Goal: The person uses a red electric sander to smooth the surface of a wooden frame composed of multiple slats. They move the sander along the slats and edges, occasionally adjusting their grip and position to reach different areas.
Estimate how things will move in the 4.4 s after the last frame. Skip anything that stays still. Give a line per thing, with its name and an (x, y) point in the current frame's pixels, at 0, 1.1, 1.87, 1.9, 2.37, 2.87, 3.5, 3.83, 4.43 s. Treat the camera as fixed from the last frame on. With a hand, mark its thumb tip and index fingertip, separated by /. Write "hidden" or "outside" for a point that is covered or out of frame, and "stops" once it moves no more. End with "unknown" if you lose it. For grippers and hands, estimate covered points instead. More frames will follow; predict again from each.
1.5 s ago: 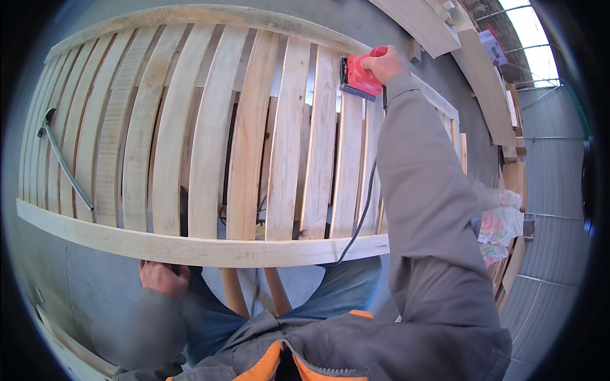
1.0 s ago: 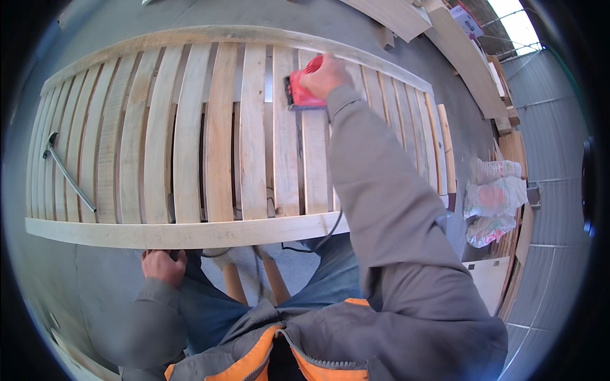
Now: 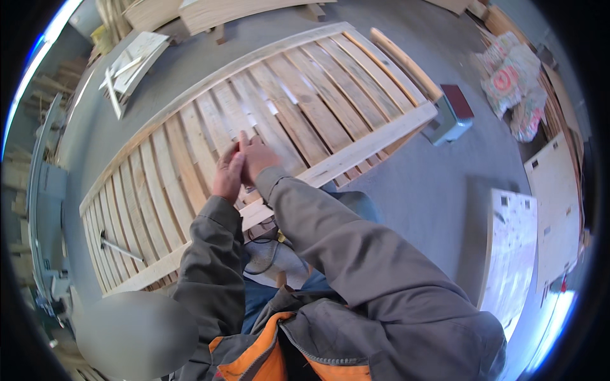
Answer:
red electric sander: (244, 170) (248, 169) (247, 144) (247, 142) (238, 132) (235, 136) (238, 126) (244, 133) (255, 145)
wooden stool: (283, 280) (283, 280) (283, 280) (283, 280) (308, 276) (333, 279) (348, 293) (356, 290) (337, 261)
left hand: (241, 153)/(240, 143) (253, 158)/(237, 140) (245, 131)/(236, 116) (245, 130)/(237, 115) (235, 125)/(230, 111) (237, 120)/(223, 108) (238, 120)/(222, 106) unknown
right hand: (239, 161)/(247, 132) (380, 285)/(385, 278) (370, 258)/(377, 254) (371, 257)/(378, 253) (398, 209)/(404, 205) (406, 199)/(411, 195) (402, 219)/(406, 216) (404, 224)/(408, 221) (407, 227)/(410, 224)

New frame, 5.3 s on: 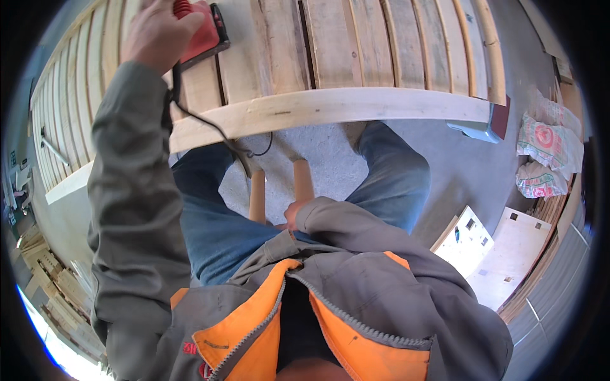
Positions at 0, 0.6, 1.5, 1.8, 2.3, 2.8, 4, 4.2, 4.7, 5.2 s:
red electric sander: (199, 33) (207, 29) (209, 54) (198, 24) outside outside (176, 22) (181, 31) (194, 63) (197, 85)
wooden stool: (280, 198) (293, 195) (308, 174) stops
left hand: (191, 14)/outside (197, 32)/(189, 4) (208, 43)/(197, 22) (194, 11)/outside outside outside (168, 11)/outside (172, 24)/(152, 1) (188, 61)/(177, 33) (188, 88)/(176, 59)
right hand: (285, 231)/(289, 221) (281, 221)/(293, 221) (381, 164)/(391, 148) (401, 152)/(414, 139) (404, 140)/(412, 129) (409, 138)/(416, 137) (401, 132)/(408, 129) stops

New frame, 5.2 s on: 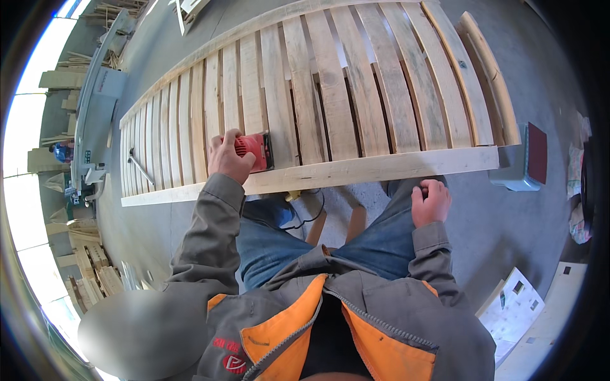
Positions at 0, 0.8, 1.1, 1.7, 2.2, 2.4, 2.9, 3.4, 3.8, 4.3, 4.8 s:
red electric sander: (253, 152) (238, 101) (240, 81) (240, 48) (243, 49) (240, 46) (235, 49) (225, 55) (240, 47) (237, 49) (235, 50)
left hand: (246, 153)/(239, 133) (229, 96)/(223, 81) (232, 72)/(226, 59) (238, 36)/(229, 27) (238, 37)/(231, 28) (237, 35)/(229, 27) (231, 37)/(223, 31) (222, 41)/(215, 36) (236, 34)/(229, 28) (234, 36)/(226, 30) (231, 38)/(224, 32)
right hand: (415, 190)/(422, 186) (418, 190)/(424, 193) (418, 191)/(424, 195) (421, 195)/(426, 198) (421, 194)/(426, 198) (421, 195)/(426, 199) (423, 199)/(427, 202) stops

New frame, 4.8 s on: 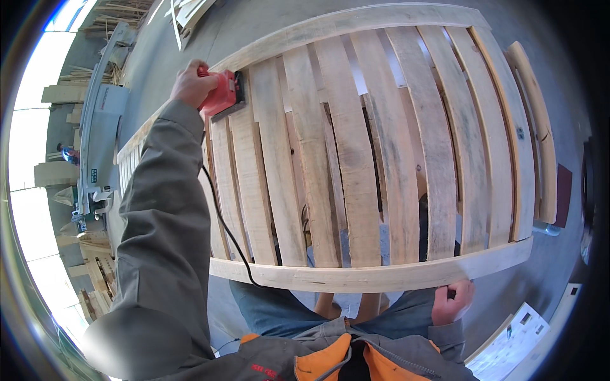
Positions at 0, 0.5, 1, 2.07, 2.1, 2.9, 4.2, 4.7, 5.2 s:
red electric sander: (222, 93) (231, 103) (227, 120) (232, 140) (234, 149) (230, 173) (236, 126) (248, 204) (239, 191)
left hand: (214, 79)/(206, 69) (222, 90)/(214, 77) (216, 110)/(210, 96) (221, 137)/(214, 120) (223, 144)/(216, 126) (219, 169)/(212, 151) (229, 113)/(220, 101) (239, 202)/(228, 182) (227, 186)/(218, 168)
right hand: (444, 284)/(448, 292) (444, 281)/(447, 289) (443, 280)/(447, 289) (444, 276)/(448, 285) (444, 275)/(448, 284) (441, 275)/(444, 284) (438, 278)/(444, 285) (436, 275)/(442, 281) (436, 275)/(442, 279)

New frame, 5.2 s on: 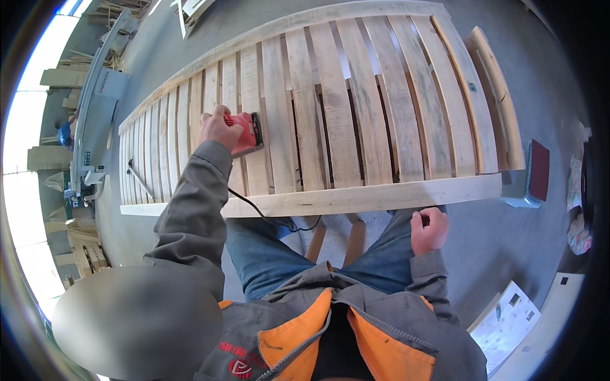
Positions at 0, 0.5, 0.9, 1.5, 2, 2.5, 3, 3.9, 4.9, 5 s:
red electric sander: (243, 132) (244, 91) (242, 69) (247, 115) (252, 152) (241, 102) (244, 69) (247, 80) (250, 154) (249, 136)
left hand: (234, 126)/(227, 114) (236, 77)/(228, 69) (239, 52)/(228, 48) (240, 110)/(234, 98) (246, 151)/(240, 136) (233, 94)/(226, 83) (238, 53)/(230, 48) (241, 70)/(236, 63) (243, 153)/(236, 137) (242, 132)/(236, 119)
right hand: (415, 214)/(421, 217) (423, 217)/(429, 217) (425, 218)/(430, 218) (417, 212)/(424, 210) (418, 210)/(423, 209) (419, 218)/(425, 215) (424, 220)/(429, 219) (422, 213)/(428, 212) (416, 211)/(425, 204) (417, 212)/(426, 205)

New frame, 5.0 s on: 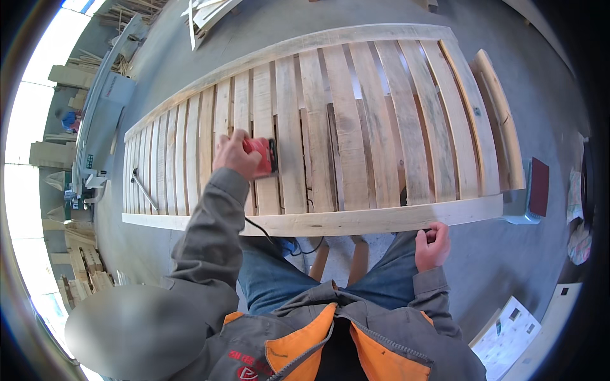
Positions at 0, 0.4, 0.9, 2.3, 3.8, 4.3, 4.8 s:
red electric sander: (259, 157) (253, 113) (257, 82) (251, 115) (242, 123) (250, 139) (252, 107)
left hand: (253, 152)/(247, 139) (246, 102)/(240, 92) (252, 68)/(245, 62) (243, 107)/(232, 91) (238, 108)/(237, 99) (239, 126)/(242, 117) (232, 90)/(234, 83)
right hand: (420, 234)/(429, 227) (422, 241)/(430, 235) (425, 246)/(430, 240) (425, 240)/(430, 234) (233, 103)/(232, 103) (237, 119)/(236, 120) (234, 83)/(233, 86)

